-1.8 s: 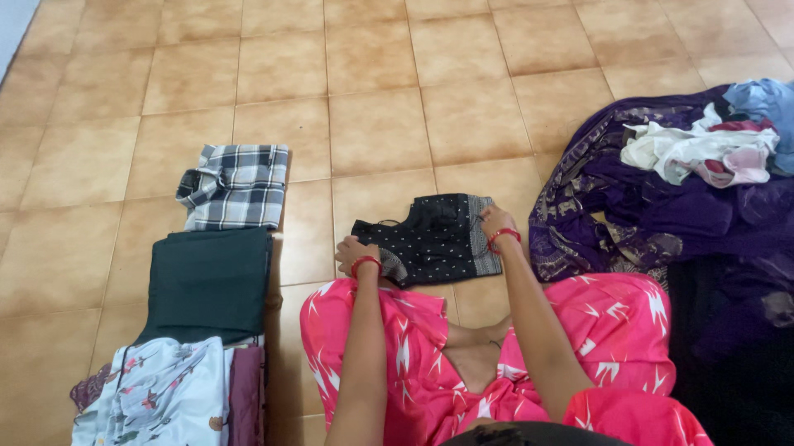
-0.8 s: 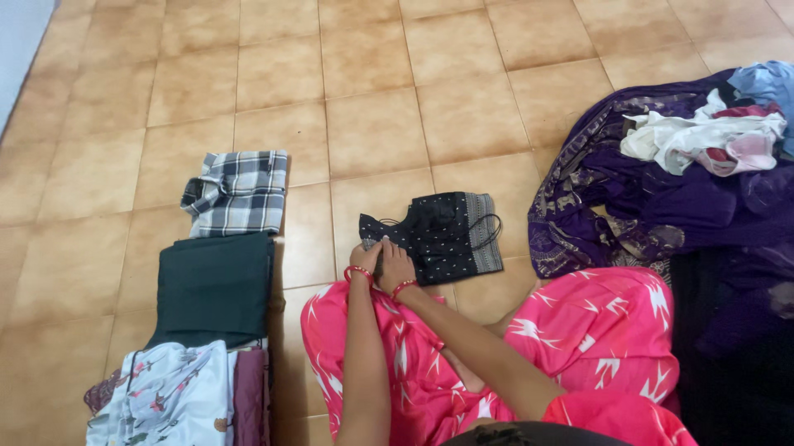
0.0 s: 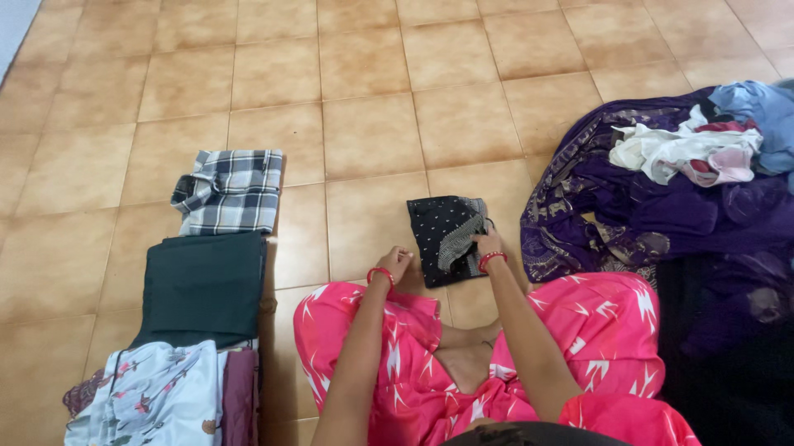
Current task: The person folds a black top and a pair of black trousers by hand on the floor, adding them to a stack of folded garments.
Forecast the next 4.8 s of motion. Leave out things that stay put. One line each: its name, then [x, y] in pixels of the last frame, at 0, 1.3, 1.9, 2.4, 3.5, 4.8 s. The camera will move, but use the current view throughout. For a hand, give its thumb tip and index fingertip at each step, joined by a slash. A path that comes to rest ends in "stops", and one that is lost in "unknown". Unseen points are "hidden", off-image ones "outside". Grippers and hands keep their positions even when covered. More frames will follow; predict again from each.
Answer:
black dotted top with grey trim: [447, 239] [438, 238] [424, 252] [418, 253] [142, 288] [168, 287]
left hand: [412, 249]/[407, 249] [427, 243]/[425, 250] [416, 251]/[408, 249] [413, 252]/[404, 247] [177, 294]/[152, 325] [224, 298]/[173, 322]
right hand: [468, 229]/[477, 214] [421, 253]/[433, 230] [452, 233]/[469, 220] [440, 243]/[454, 238] [190, 242]/[187, 223] [246, 291]/[239, 261]

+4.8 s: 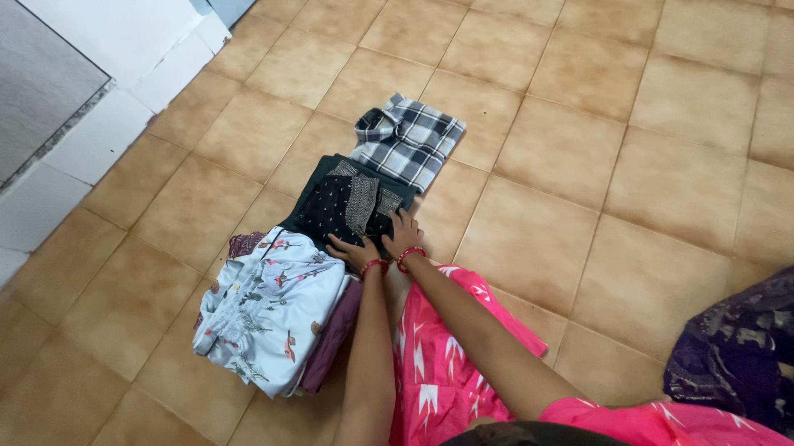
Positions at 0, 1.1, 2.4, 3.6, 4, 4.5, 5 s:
black dotted top with grey trim: [351, 208] [380, 229] stops
black trousers with white drawstring: outside outside outside [722, 390] [740, 402] outside outside
left hand: [364, 235]/[322, 232] [649, 361]/[657, 316] [728, 424]/[771, 406] [586, 282]/[579, 271] [638, 316]/[635, 306] outside outside
right hand: [382, 239]/[390, 210] outside outside [701, 371]/[717, 370] [758, 364]/outside outside outside

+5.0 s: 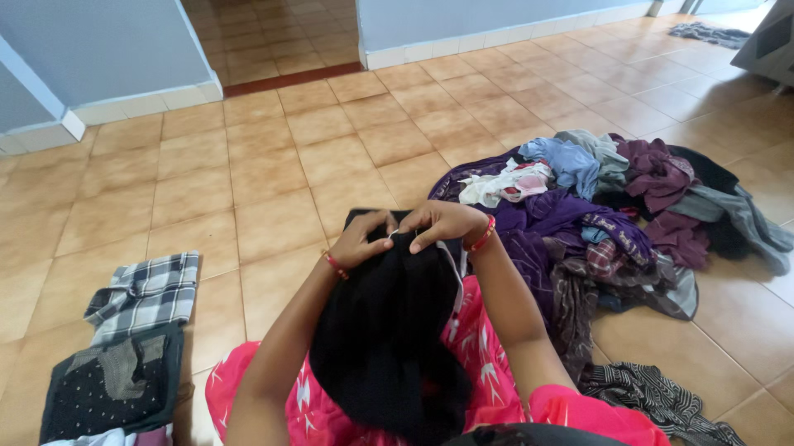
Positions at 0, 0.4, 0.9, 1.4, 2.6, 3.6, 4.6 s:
black trousers with white drawstring: [387, 332] [392, 353] [379, 361] [365, 325] [292, 315] [295, 296] [316, 287]
left hand: [394, 246]/[391, 231] [352, 290]/[338, 287] [327, 301]/[313, 295] [289, 283]/[279, 276] [272, 325]/[254, 307] [267, 326]/[256, 320] [271, 336]/[266, 328]
right hand: [414, 254]/[399, 246] [401, 274]/[400, 269] [410, 277]/[420, 280] [387, 222]/[391, 209] [374, 241]/[391, 240] [374, 298]/[376, 296] [449, 234]/[450, 232]

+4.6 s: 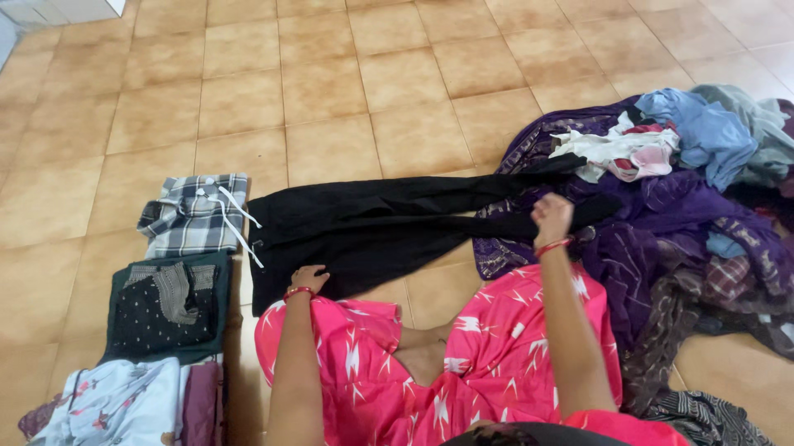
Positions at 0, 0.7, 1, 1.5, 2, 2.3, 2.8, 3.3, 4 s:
black trousers with white drawstring: [385, 230] [394, 224] [404, 221] [418, 225] [403, 222] [401, 217] [403, 221] [415, 216] [419, 227]
left hand: [332, 271]/[327, 261] [334, 274]/[326, 259] [377, 266]/[374, 250] [434, 277]/[432, 258] [388, 273]/[384, 263] [358, 276]/[354, 269] [394, 252]/[394, 243] [368, 232]/[363, 222] [422, 287]/[418, 270]
right hand: [550, 194]/[551, 191] [529, 221]/[529, 221] [551, 212]/[545, 216] [553, 208]/[566, 187] [564, 206]/[572, 209] [542, 205]/[545, 208] [533, 216]/[544, 215] [584, 202]/[581, 202] [587, 202]/[590, 202]

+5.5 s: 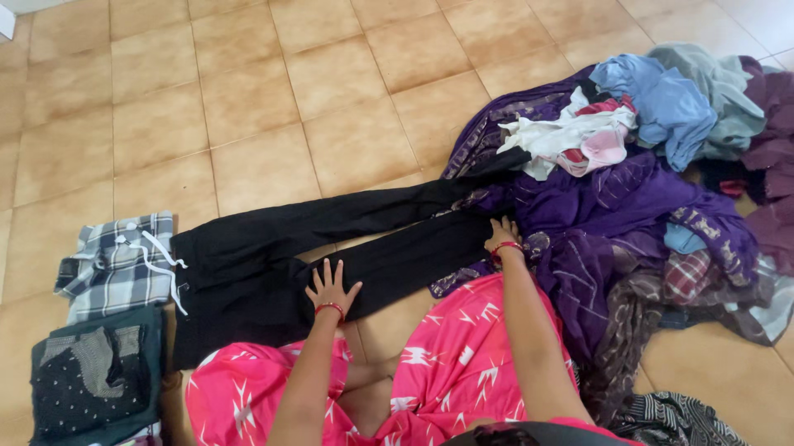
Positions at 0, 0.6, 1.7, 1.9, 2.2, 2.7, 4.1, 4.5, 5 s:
black trousers with white drawstring: [341, 248] [336, 254] [346, 275] [336, 280] [342, 289] [345, 277] [344, 285] stops
left hand: [361, 284]/[340, 259] [393, 202]/[393, 192] [345, 263]/[343, 253] [316, 273]/[316, 267] [339, 314]/[343, 309] [354, 296]/[357, 294] [356, 309]/[360, 300] stops
right hand: [486, 244]/[491, 213] [489, 210]/[490, 198] [479, 212]/[472, 206] [495, 211]/[491, 205] [509, 226]/[501, 222] [528, 232]/[527, 234] [507, 227]/[528, 226] [506, 231]/[520, 224] [508, 225]/[516, 213]

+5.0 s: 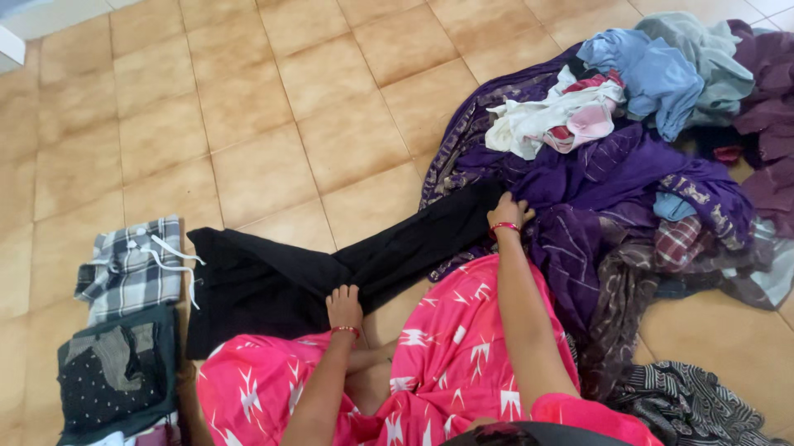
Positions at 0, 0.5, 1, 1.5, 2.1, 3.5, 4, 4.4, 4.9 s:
black trousers with white drawstring: [345, 273] [353, 259] [349, 259] [362, 250] [357, 242] [351, 235] [367, 239] [346, 247] [342, 250]
left hand: [353, 296]/[355, 287] [378, 278]/[382, 267] [361, 279]/[366, 263] [237, 297]/[226, 290] [214, 274]/[194, 278] [173, 280]/[176, 281] [261, 268]/[253, 260] [243, 271]/[239, 269] [187, 287]/[192, 288]
right hand: [496, 209]/[503, 197] [506, 179]/[513, 163] [402, 270]/[393, 246] [421, 248]/[416, 220] [244, 233]/[241, 225] [238, 240]/[241, 239] [236, 217]/[238, 209] [234, 287]/[212, 284] [256, 290]/[235, 284]

